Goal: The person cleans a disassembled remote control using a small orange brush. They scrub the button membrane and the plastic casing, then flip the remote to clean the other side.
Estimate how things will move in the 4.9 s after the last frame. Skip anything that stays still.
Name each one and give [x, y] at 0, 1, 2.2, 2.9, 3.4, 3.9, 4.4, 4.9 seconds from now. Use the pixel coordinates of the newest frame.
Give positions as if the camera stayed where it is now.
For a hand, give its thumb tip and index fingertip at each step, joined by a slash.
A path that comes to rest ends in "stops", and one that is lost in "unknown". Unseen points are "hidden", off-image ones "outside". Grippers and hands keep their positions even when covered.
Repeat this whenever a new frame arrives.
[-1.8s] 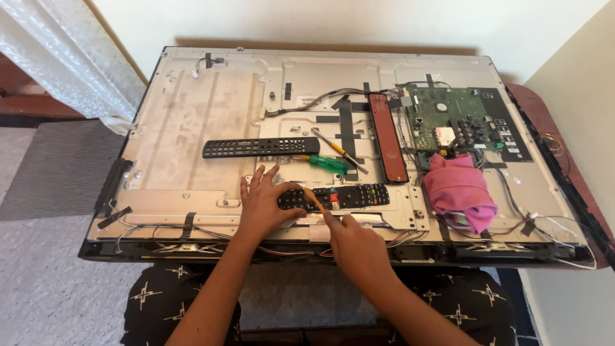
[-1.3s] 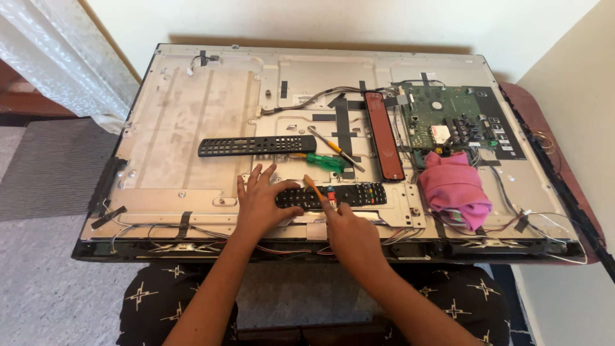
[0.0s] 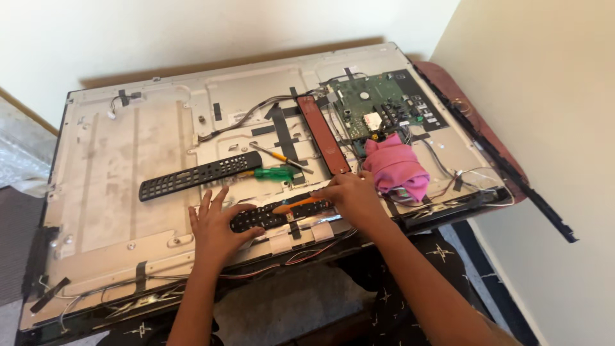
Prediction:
orange toothbrush: [304, 203] [280, 208] [295, 202] [303, 212] [326, 201] [313, 199] [319, 198] [308, 201]
left hand: [263, 233]/[252, 208] [265, 234]/[254, 209] [276, 228]/[263, 205] [276, 230]/[264, 205] [277, 229]/[265, 206] [276, 228]/[265, 204] [279, 228]/[267, 202] [289, 223]/[277, 201]
right hand: [327, 199]/[313, 197] [308, 205]/[295, 202] [322, 200]/[307, 196] [328, 210]/[315, 204] [349, 201]/[333, 195] [335, 200]/[323, 194] [340, 200]/[328, 193] [333, 206]/[322, 196]

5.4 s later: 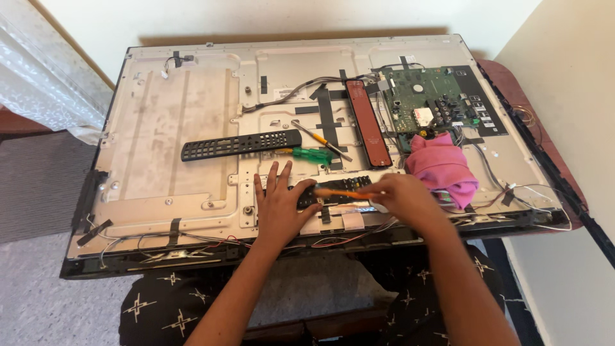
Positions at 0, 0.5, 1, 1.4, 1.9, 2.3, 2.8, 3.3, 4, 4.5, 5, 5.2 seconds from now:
orange toothbrush: [348, 194] [361, 188] [383, 186] [369, 184] [369, 182] [377, 188] [369, 185] [383, 170] [351, 179] [361, 144] [329, 134] [319, 135]
black rubber button membrane: [325, 191] [326, 191] [325, 192] [326, 192] [325, 192] [326, 193] [324, 192] [323, 195] [320, 192] [333, 123] [316, 111] [310, 111]
left hand: [321, 208]/[311, 184] [320, 208]/[311, 183] [320, 208]/[311, 183] [321, 209]/[311, 184] [320, 209]/[311, 184] [319, 209]/[311, 184] [319, 208]/[310, 183] [305, 213]/[296, 174] [280, 206]/[277, 192] [311, 78]/[308, 55] [311, 65]/[315, 44] [312, 63]/[317, 47]
right hand: [375, 199]/[363, 189] [390, 195]/[378, 185] [408, 195]/[399, 183] [395, 191]/[385, 180] [395, 190]/[385, 179] [404, 196]/[393, 182] [397, 195]/[387, 182] [392, 192]/[388, 170] [360, 195]/[365, 178] [360, 166]/[372, 151] [331, 159]/[341, 144] [322, 157]/[331, 142]

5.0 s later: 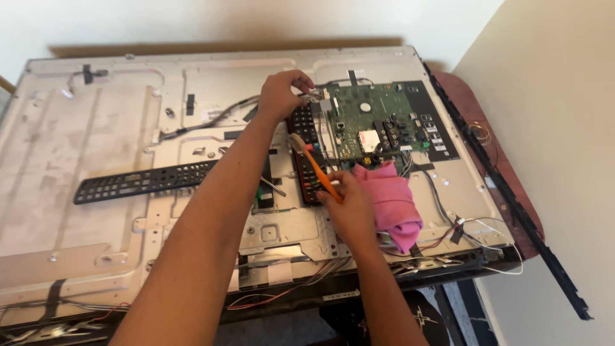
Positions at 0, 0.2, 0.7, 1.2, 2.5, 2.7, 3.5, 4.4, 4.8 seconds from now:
orange toothbrush: [318, 170] [308, 170] [341, 167] [375, 193] [325, 206] [331, 200] [267, 235] [273, 237] [273, 241]
black rubber button membrane: [307, 151] [300, 153] [332, 187] stops
black perforated remote front casing: [152, 180] [152, 180] [152, 180] [177, 199] [262, 258] [260, 256] [274, 251] [284, 247] [287, 246]
left hand: [304, 103]/[309, 86] [305, 102]/[310, 88] [221, 146]/[219, 125] [202, 191]/[197, 160] [246, 252]/[243, 213] [246, 251]/[244, 215] [249, 247]/[243, 212] stops
right hand: [319, 194]/[329, 180] [310, 191]/[319, 178] [344, 188]/[353, 172] [377, 213]/[385, 196] [347, 223]/[337, 204] [350, 218]/[343, 200] [300, 242]/[286, 233] [310, 244]/[291, 236] [309, 250]/[290, 241]

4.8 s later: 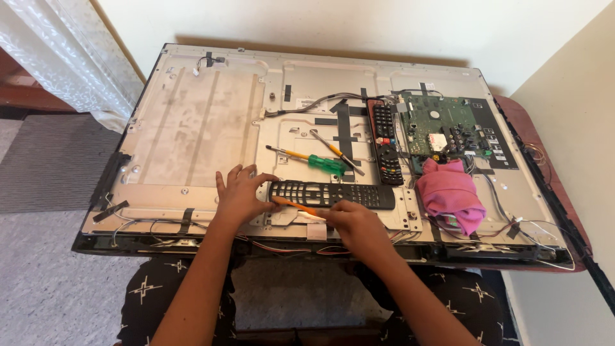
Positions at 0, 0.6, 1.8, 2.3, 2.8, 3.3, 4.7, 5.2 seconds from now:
orange toothbrush: [302, 208] [306, 208] [312, 201] [303, 201] [330, 188] [330, 191] [312, 199] [324, 201]
right hand: [336, 220]/[318, 209] [335, 220]/[322, 210] [340, 216]/[325, 204] [330, 220]/[318, 206] [353, 201]/[340, 191] [355, 208]/[344, 193] [341, 214]/[326, 202] [353, 209]/[337, 202]

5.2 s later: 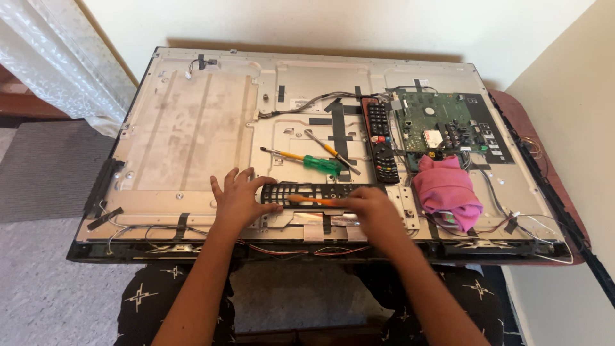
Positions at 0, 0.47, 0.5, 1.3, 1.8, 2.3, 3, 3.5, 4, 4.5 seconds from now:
orange toothbrush: [320, 201] [339, 202] [339, 203] [311, 200] [325, 197] [321, 196] [317, 193] [326, 194] [342, 194] [356, 197]
left hand: [283, 212]/[273, 184] [283, 212]/[274, 184] [284, 212]/[274, 184] [283, 212]/[273, 184] [293, 214]/[288, 179] stops
right hand: [350, 208]/[333, 201] [374, 210]/[350, 200] [375, 210]/[350, 201] [345, 210]/[329, 200] [356, 207]/[340, 198] [346, 214]/[336, 198] [347, 207]/[333, 194] [350, 214]/[342, 196] [366, 209]/[354, 194] [386, 203]/[370, 195]

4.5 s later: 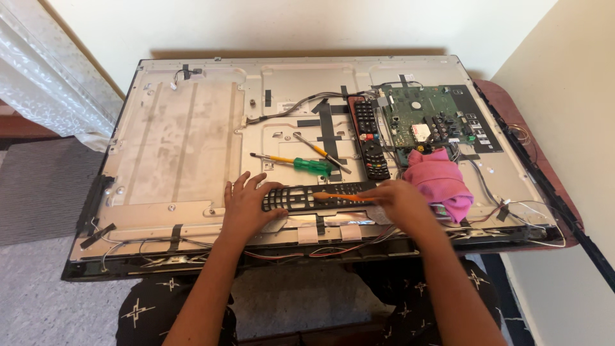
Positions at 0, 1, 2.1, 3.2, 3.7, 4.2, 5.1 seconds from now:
orange toothbrush: [346, 197] [374, 198] [357, 197] [359, 191] [352, 209] [348, 192] [347, 196]
right hand: [375, 201]/[359, 195] [405, 199]/[385, 193] [384, 206]/[369, 194] [385, 205]/[371, 191] [382, 213]/[368, 204] [374, 201]/[361, 189] [375, 203]/[361, 192]

